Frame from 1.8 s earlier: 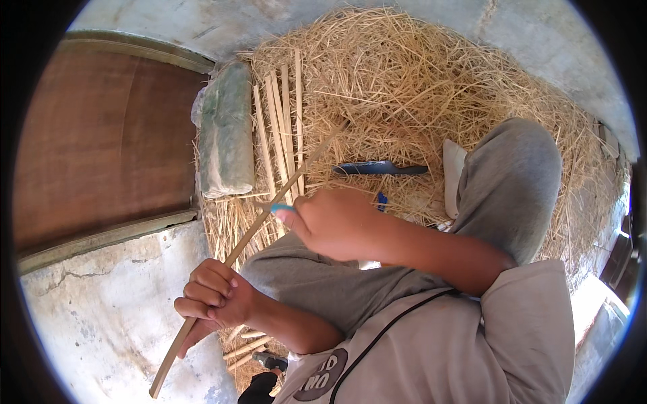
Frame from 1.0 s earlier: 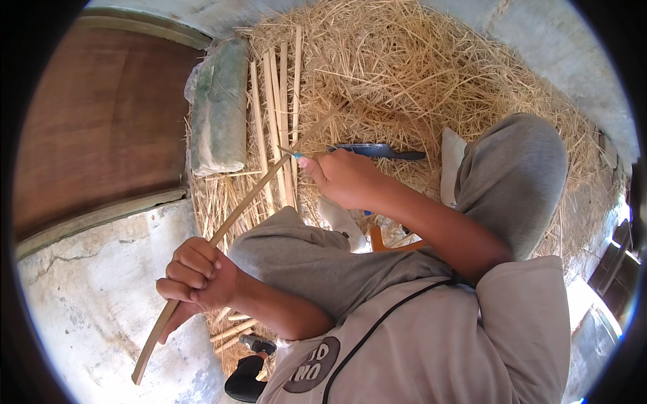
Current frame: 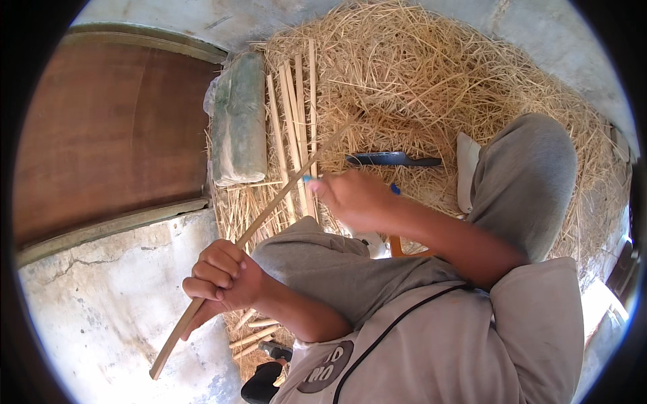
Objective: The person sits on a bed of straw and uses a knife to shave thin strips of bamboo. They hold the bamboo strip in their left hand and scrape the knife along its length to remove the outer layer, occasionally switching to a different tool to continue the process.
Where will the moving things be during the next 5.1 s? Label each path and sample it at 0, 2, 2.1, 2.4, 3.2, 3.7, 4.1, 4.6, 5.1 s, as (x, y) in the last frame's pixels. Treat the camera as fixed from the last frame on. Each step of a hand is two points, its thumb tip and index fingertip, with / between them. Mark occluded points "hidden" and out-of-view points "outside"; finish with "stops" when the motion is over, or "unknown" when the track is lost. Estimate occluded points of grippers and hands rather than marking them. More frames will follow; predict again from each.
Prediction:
light blue utility knife: (307, 179) (301, 179) (299, 183) (294, 190) (298, 177) (288, 185) (309, 165) (296, 174) (294, 184)
left hand: (185, 337)/(216, 295) (187, 340)/(214, 293) (187, 339)/(214, 294) (183, 339)/(210, 295) (177, 328)/(204, 285) (180, 331)/(206, 288) stops
right hand: (310, 186)/(334, 206) (312, 176)/(333, 196) (309, 182)/(332, 201) (300, 196)/(321, 205) (300, 183)/(323, 200) (294, 186)/(321, 202) (304, 174)/(329, 190) (301, 181)/(325, 198) (295, 188)/(317, 197)

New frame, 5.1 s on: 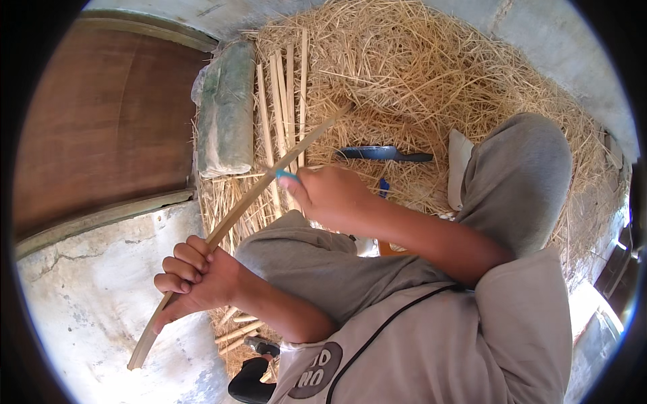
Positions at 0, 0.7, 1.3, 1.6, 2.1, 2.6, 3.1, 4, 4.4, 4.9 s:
light blue utility knife: (283, 175) (301, 148) (269, 287) (258, 305) (334, 139) (302, 163) (301, 151) (312, 150) (299, 157) (287, 169)
left hand: (159, 333)/(185, 287) (159, 332)/(187, 281) (167, 337)/(193, 287) (168, 341)/(194, 291) (175, 344)/(200, 294) (166, 337)/(192, 288) (164, 332)/(191, 283) (167, 333)/(194, 285) (161, 330)/(187, 278) (162, 322)/(185, 277)
right hand: (284, 179)/(306, 188) (302, 154)/(330, 175) (343, 393)/(266, 290) (290, 319)/(302, 287) (326, 142)/(344, 168) (305, 169)/(323, 181) (303, 157)/(320, 174) (316, 152)/(331, 176) (300, 163)/(318, 172) (287, 181)/(307, 186)

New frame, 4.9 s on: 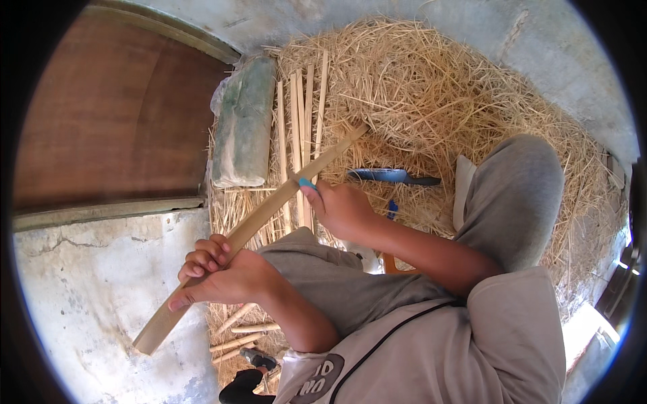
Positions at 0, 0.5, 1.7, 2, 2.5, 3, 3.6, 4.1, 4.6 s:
long flat bamboo strip: (257, 219) (254, 220) (256, 225) (258, 223) (255, 222) (261, 219) (262, 210) (259, 207) (266, 209)
light blue utility knife: (304, 183) (294, 195) (295, 193) (300, 186) (299, 186) (332, 165) (328, 165) (346, 158) (338, 159)
left hand: (171, 314)/(199, 273) (170, 310)/(200, 268) (175, 317)/(208, 269) (177, 317)/(209, 271) (169, 316)/(203, 273) (176, 316)/(209, 272) (170, 316)/(205, 272) (162, 318)/(200, 275) (169, 332)/(209, 286)
right hand: (304, 193)/(321, 200) (294, 203)/(315, 208) (298, 199)/(317, 217) (300, 199)/(320, 223) (302, 188)/(322, 214) (329, 167)/(342, 197) (329, 170)/(345, 198) (352, 161)/(355, 178) (343, 161)/(353, 181)

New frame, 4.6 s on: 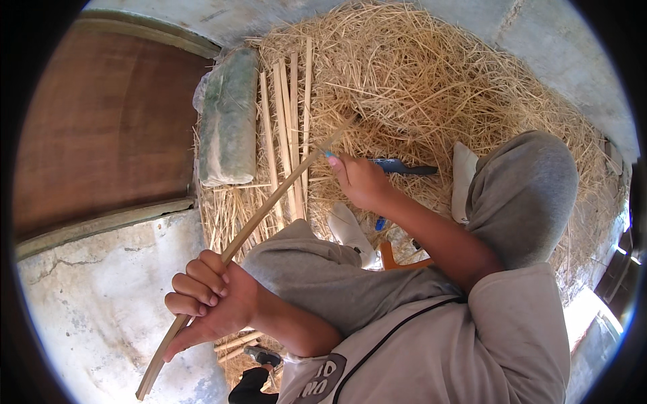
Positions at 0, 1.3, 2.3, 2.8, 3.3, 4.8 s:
long flat bamboo strip: (254, 221) (252, 215) (234, 232) (246, 226) (245, 225) (293, 235)
light blue utility knife: (329, 154) (331, 139) (346, 133) (346, 132) (348, 130) (336, 203)
left hand: (169, 361)/(201, 311) (161, 345)/(191, 298) (167, 336)/(195, 291) (171, 349)/(200, 300) (167, 350)/(199, 301) (237, 395)/(259, 337)
right hand: (335, 156)/(346, 176) (334, 142)/(346, 154) (347, 136)/(360, 155) (348, 132)/(363, 149) (348, 130)/(366, 149) (340, 202)/(352, 209)

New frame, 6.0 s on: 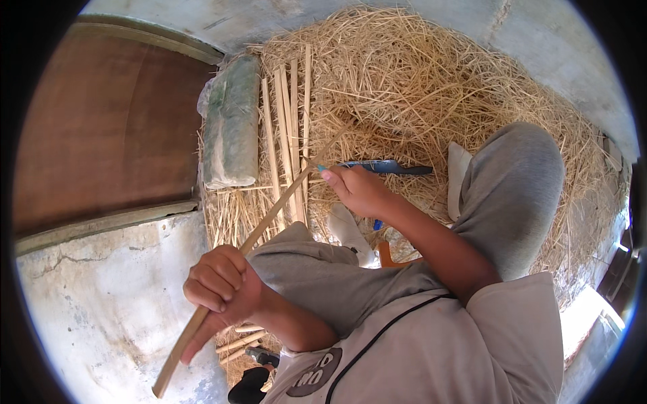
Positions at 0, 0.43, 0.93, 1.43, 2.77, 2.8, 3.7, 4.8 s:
long flat bamboo strip: (265, 223) (263, 231) (263, 232) (265, 229) (255, 233) (254, 233) (255, 238) (256, 239)
light blue utility knife: (320, 169) (326, 168) (299, 200) (317, 179) (280, 223) (283, 220) (285, 208) (283, 214)
left hand: (191, 364)/(219, 306) (191, 362)/(218, 307) (193, 368)/(221, 310) (191, 366)/(219, 308) (184, 358)/(212, 303) (183, 357)/(212, 302) (181, 349)/(213, 302) (182, 346)/(214, 299)
right hand: (325, 174)/(331, 182) (321, 174)/(335, 196) (308, 196)/(324, 213) (313, 188)/(333, 213) (289, 220)/(310, 229) (288, 226)/(309, 234) (285, 218)/(307, 230) (287, 219)/(314, 234)

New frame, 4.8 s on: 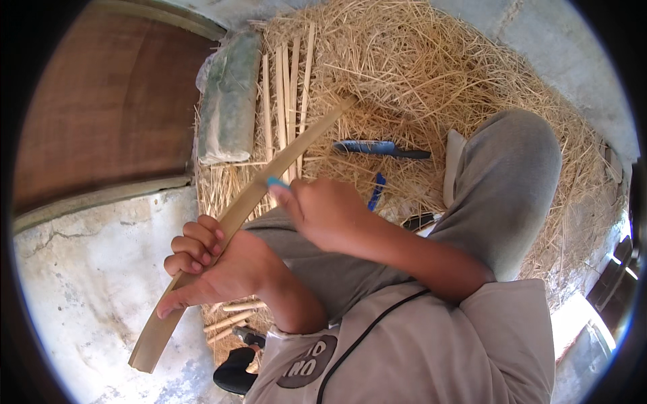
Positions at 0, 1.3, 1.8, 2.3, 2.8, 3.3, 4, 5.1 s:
long flat bamboo strip: (244, 205) (244, 198) (245, 196) (248, 192) (252, 189) (254, 191) (246, 195) (266, 192)
light blue utility knife: (275, 183) (295, 150) (299, 148) (304, 143) (305, 150) (306, 149) (296, 157) (320, 147)
left hand: (161, 318)/(196, 268) (157, 320)/(193, 268) (155, 323)/(191, 269) (151, 323)/(185, 272) (152, 325)/(188, 271) (159, 332)/(194, 276) (151, 320)/(187, 268) (174, 342)/(212, 278)
right hand: (278, 188)/(305, 207) (297, 154)/(318, 180) (298, 153)/(322, 176) (305, 149)/(325, 176) (304, 155)/(325, 180) (307, 153)/(321, 171) (297, 162)/(320, 180) (317, 157)/(326, 170)

